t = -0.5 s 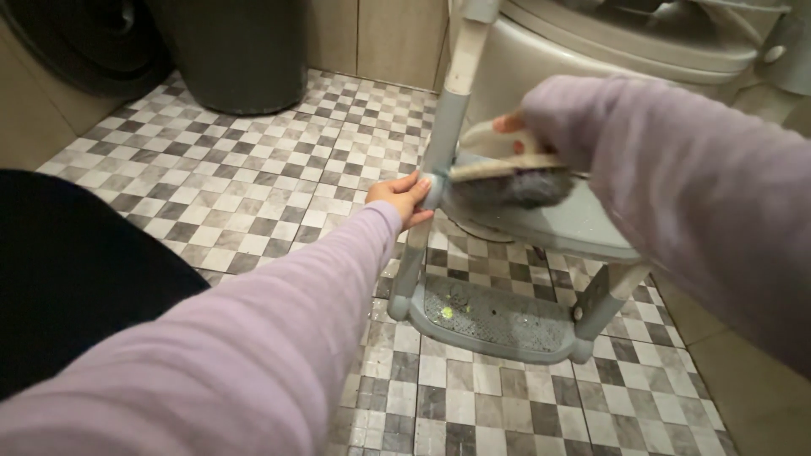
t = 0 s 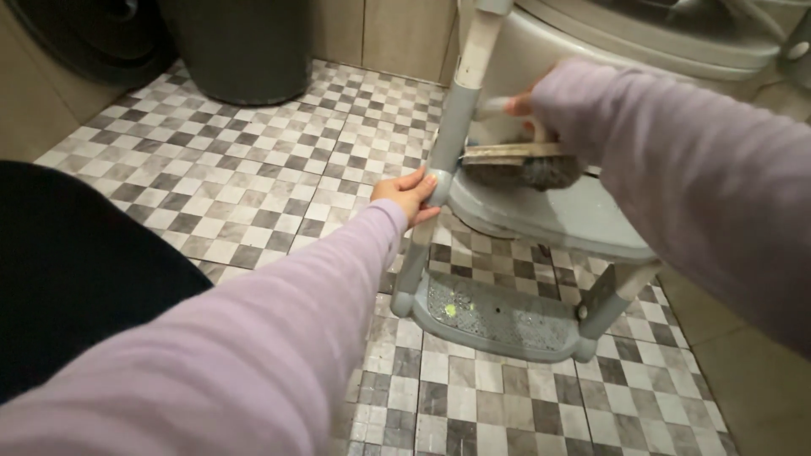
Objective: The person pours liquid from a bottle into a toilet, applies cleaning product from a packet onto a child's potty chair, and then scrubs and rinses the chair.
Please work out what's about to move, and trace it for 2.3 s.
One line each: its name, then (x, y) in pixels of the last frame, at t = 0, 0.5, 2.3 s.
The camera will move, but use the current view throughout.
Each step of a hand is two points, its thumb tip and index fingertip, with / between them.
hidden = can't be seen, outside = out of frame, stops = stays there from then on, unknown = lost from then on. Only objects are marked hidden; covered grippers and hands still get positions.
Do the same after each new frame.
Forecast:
left hand: (436, 181)/(434, 171) (435, 182)/(433, 170) (460, 190)/(448, 182)
right hand: (514, 114)/(530, 128) (505, 116)/(507, 135) unknown

